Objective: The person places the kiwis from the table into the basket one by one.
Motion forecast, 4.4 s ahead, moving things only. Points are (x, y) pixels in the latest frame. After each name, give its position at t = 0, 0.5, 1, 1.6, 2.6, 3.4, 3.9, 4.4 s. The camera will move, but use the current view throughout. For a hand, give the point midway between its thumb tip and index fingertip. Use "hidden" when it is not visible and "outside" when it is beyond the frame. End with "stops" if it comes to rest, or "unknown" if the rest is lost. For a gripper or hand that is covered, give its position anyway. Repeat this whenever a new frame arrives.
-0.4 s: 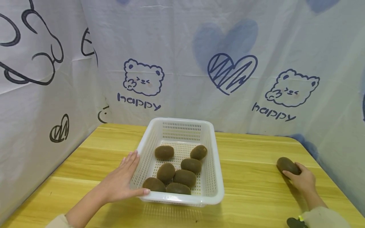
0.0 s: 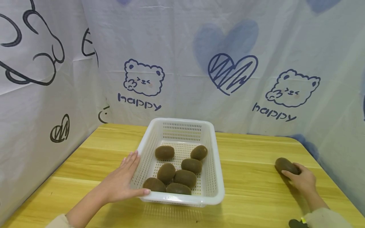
brown kiwi: (286, 167) (278, 163) (267, 158) (256, 153) (220, 153) (193, 160) (185, 161) (185, 163)
right hand: (281, 164) (273, 160) (264, 156) (253, 150) (219, 151) (192, 157) (185, 159) (185, 160)

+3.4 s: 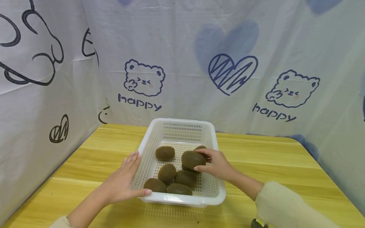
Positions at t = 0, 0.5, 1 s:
brown kiwi: (194, 160) (186, 162) (185, 164)
right hand: (193, 157) (186, 159) (185, 160)

